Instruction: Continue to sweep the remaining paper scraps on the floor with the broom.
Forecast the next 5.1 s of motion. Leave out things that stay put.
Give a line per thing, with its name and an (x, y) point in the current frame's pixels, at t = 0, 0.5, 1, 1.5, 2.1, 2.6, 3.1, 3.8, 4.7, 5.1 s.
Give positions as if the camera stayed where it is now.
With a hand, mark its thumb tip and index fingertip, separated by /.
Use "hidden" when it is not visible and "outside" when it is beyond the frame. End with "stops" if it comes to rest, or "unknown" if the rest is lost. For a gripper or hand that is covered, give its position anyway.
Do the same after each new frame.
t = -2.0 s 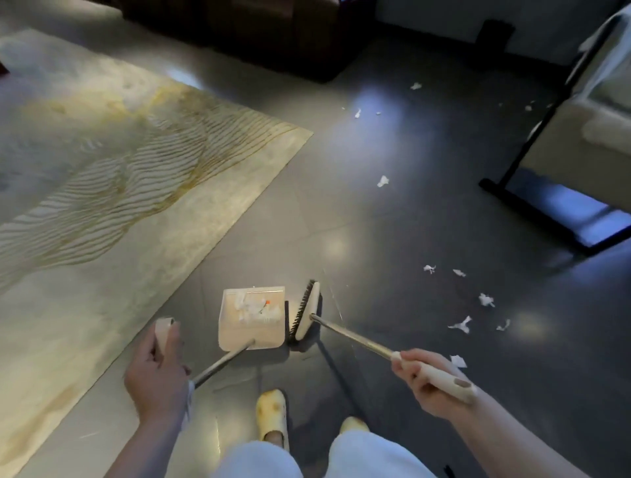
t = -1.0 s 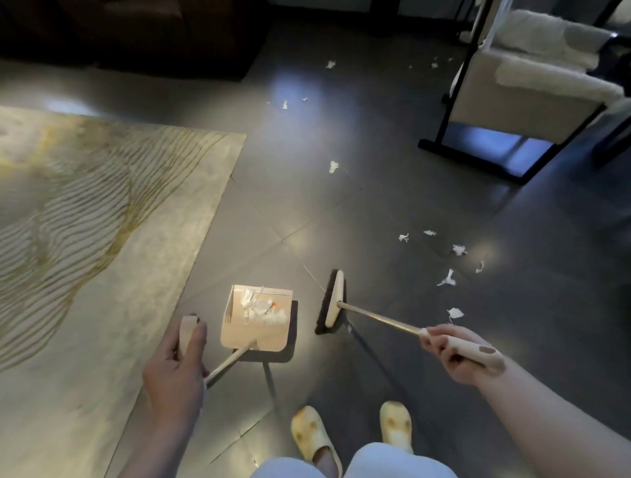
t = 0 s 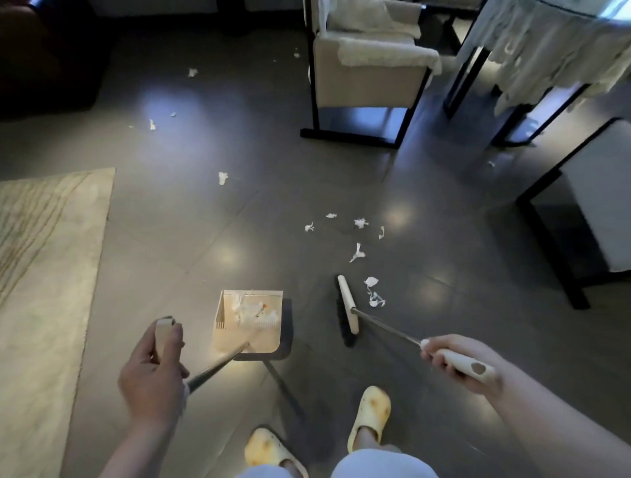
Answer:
long-handled broom: (386, 327) (465, 300) (477, 288) (466, 270) (429, 291) (430, 258) (384, 246) (366, 235) (355, 223) (309, 249)
beige long-handled dustpan: (247, 325) (347, 294) (399, 292) (386, 278) (375, 269) (369, 267) (329, 255) (314, 246) (282, 245) (246, 252)
Y-shaped paper scrap: (357, 253) (357, 253) (357, 253) (357, 253) (357, 253) (357, 253) (342, 262) hidden hidden hidden
left hand: (178, 325)/(184, 336) (288, 285)/(290, 293) (361, 271)/(366, 264) (364, 247)/(353, 243) (356, 223)/(349, 226) (343, 233)/(338, 239) (295, 210)/(289, 216) (287, 197)/(281, 207) (231, 215)/(229, 214) (214, 218)/(210, 218)
right hand: (423, 349)/(422, 348) (527, 339)/(519, 332) (493, 327)/(484, 316) (504, 309)/(495, 292) (476, 328)/(462, 309) (459, 294)/(451, 278) (399, 275)/(394, 263) (386, 268)/(382, 254) (378, 247)/(371, 236) (333, 276)/(327, 265)

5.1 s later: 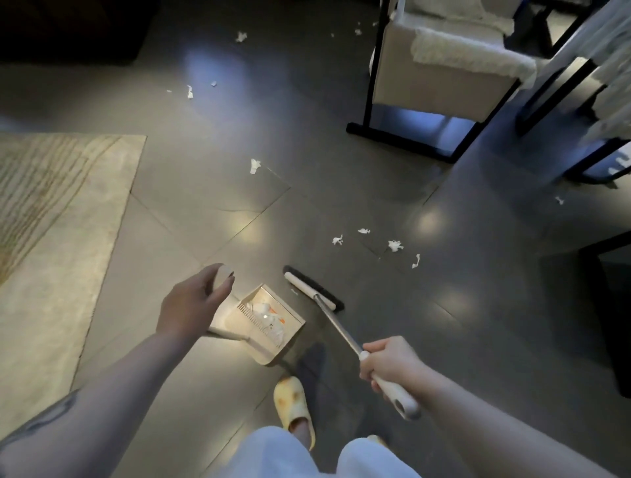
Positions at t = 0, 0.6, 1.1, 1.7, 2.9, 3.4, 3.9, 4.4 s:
long-handled broom: (340, 327) (374, 300) (509, 261) (455, 216) (376, 178) (379, 171) (430, 133) (393, 152)
beige long-handled dustpan: (262, 325) (273, 312) (363, 260) (377, 219) (313, 175) (310, 163) (336, 140) (345, 139)
small flat paper scrap: (364, 231) (364, 231) (364, 231) (413, 181) hidden hidden hidden hidden
crumpled paper scrap: (394, 245) (394, 245) (394, 245) (420, 187) hidden hidden hidden hidden
thin paper strip: (416, 261) (416, 261) (416, 261) (427, 194) hidden hidden hidden hidden
left hand: (230, 277)/(226, 271) (248, 264)/(246, 262) (329, 218)/(325, 220) (340, 186)/(332, 190) (304, 128)/(301, 133) (301, 124)/(301, 128) (321, 114)/(321, 112) (330, 108)/(323, 111)
right hand: (366, 380)/(359, 352) (424, 344)/(415, 319) (528, 295)/(523, 294) (478, 242)/(472, 238) (407, 204)/(401, 192) (413, 194)/(407, 188) (438, 149)/(437, 151) (427, 168)/(417, 163)

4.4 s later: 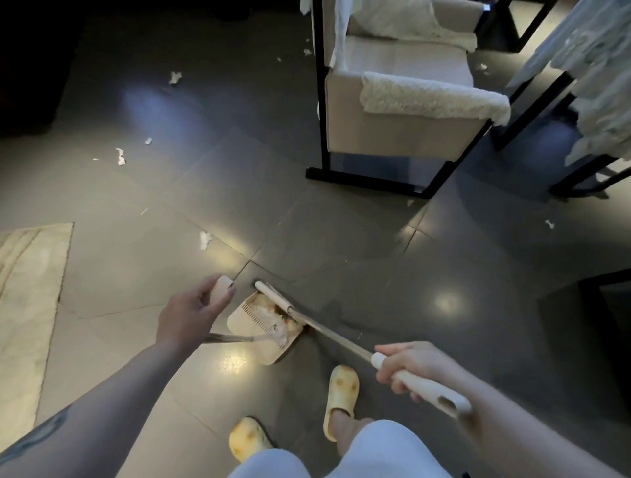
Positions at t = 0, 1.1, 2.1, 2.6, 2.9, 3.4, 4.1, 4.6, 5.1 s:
long-handled broom: (337, 338) (279, 401) (178, 175) (172, 192) (149, 195) (115, 179) (43, 178) (34, 153) outside
beige long-handled dustpan: (266, 327) (185, 409) (69, 239) (90, 206) (83, 212) (42, 221) outside outside outside
left hand: (237, 289)/(232, 284) (149, 350)/(154, 346) (14, 210)/(18, 212) (23, 176)/(26, 181) (15, 178)/(16, 183) outside outside outside outside
right hand: (384, 380)/(372, 351) (305, 471)/(307, 433) (202, 203)/(199, 199) (189, 207)/(198, 199) (179, 195)/(183, 194) (139, 193)/(139, 189) (69, 186)/(78, 182) (51, 171)/(64, 173) (26, 76)/(26, 77)

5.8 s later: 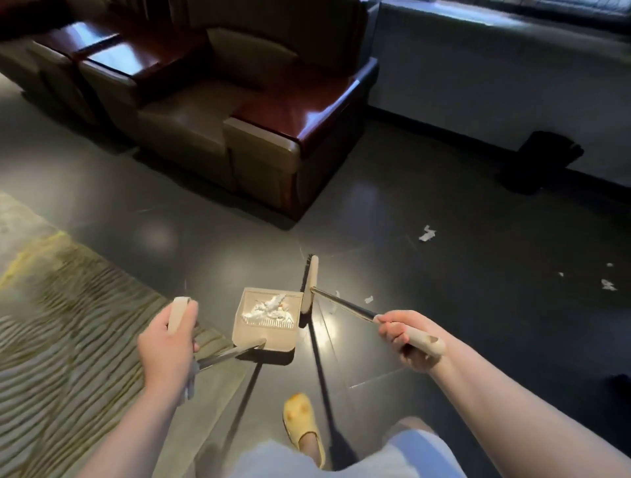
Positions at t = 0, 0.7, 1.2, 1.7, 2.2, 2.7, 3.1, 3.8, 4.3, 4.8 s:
long-handled broom: (347, 305) (436, 265) (501, 213) (470, 188) (500, 160) (519, 159) (559, 146) (567, 160) (543, 171) (612, 174)
beige long-handled dustpan: (267, 322) (351, 235) (432, 192) (426, 154) (442, 121) (472, 115) (504, 113) (509, 115) (517, 110) (563, 115)
narrow wavy paper scrap: (335, 302) (395, 250) (476, 181) (474, 165) hidden hidden hidden hidden hidden hidden
tiny paper scrap: (369, 300) (426, 256) (505, 196) (501, 172) hidden hidden hidden hidden hidden hidden
crumpled paper wad: (427, 234) (427, 234) (427, 234) (427, 234) (427, 234) (509, 150) (542, 145) (541, 154) (543, 157) (597, 166)
left hand: (194, 304)/(194, 327) (301, 220)/(303, 234) (364, 191)/(369, 201) (392, 136)/(387, 140) (403, 91)/(397, 106) (444, 92)/(439, 101) (472, 86)/(465, 96) (480, 87)/(474, 96) (493, 86)/(491, 90) (534, 87)/(527, 95)
right hand: (376, 326)/(386, 322) (481, 273)/(475, 275) (527, 232)/(521, 229) (502, 197)/(497, 202) (528, 172)/(529, 172) (545, 170)/(546, 169) (585, 160)/(591, 160) (596, 169)/(595, 172) (573, 185)/(572, 188) outside/(630, 190)

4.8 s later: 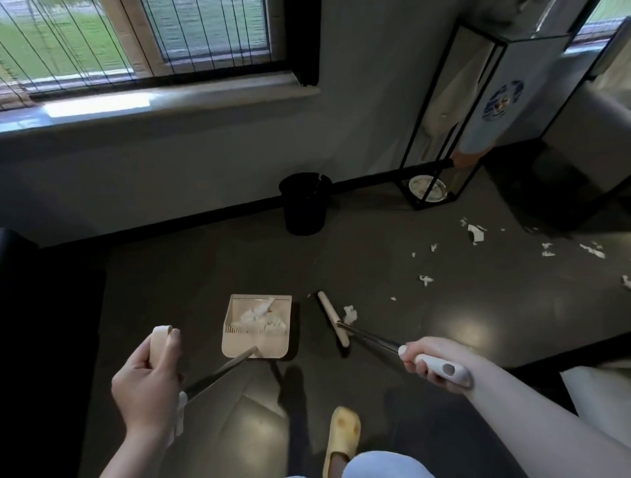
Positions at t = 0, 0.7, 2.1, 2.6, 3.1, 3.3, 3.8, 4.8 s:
long-handled broom: (370, 337) (409, 294) (390, 255) (464, 238) (501, 221) (507, 220) (544, 207) (544, 169)
beige long-handled dustpan: (256, 328) (295, 275) (325, 206) (380, 189) (444, 171) (458, 168) (472, 165) (498, 132)
crumpled paper wad: (349, 315) hidden (481, 276) stops
left hand: (176, 331)/(179, 339) (212, 277)/(216, 292) (280, 181)/(277, 194) (347, 166)/(340, 175) (399, 144)/(395, 160) (415, 141)/(410, 157) (441, 134)/(428, 145) (467, 104)/(462, 116)
right hand: (406, 361)/(401, 357) (439, 306)/(440, 306) (428, 271)/(423, 275) (502, 253)/(494, 250) (543, 236)/(535, 237) (549, 229)/(544, 233) (581, 221)/(573, 226) (572, 184)/(572, 185)

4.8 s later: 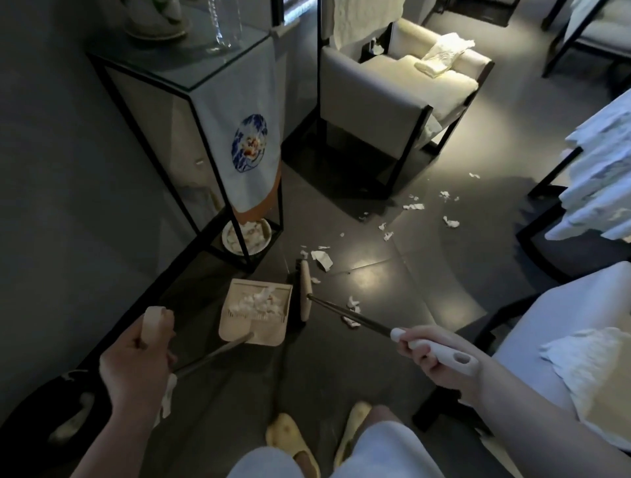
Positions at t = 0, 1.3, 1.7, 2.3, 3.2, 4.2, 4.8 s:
long-handled broom: (353, 316) (397, 228) (401, 232) (412, 228) (411, 237) (381, 288) (403, 299)
beige long-handled dustpan: (255, 314) (323, 237) (326, 248) (334, 231) (333, 259) (306, 292) (304, 301)
large folded paper scrap: (321, 259) (370, 216) (376, 234) (381, 232) (371, 247) (347, 255) (334, 261)
left hand: (165, 308)/(173, 336) (261, 237)/(269, 258) (267, 238)/(273, 258) (286, 229)/(291, 246) (295, 244)/(295, 259) (306, 250)/(303, 248) (312, 264)/(306, 264)
right hand: (398, 336)/(399, 338) (443, 230)/(430, 239) (444, 240)/(441, 245) (444, 230)/(440, 240) (428, 264)/(423, 262) (402, 329)/(395, 315) (422, 346)/(419, 327)

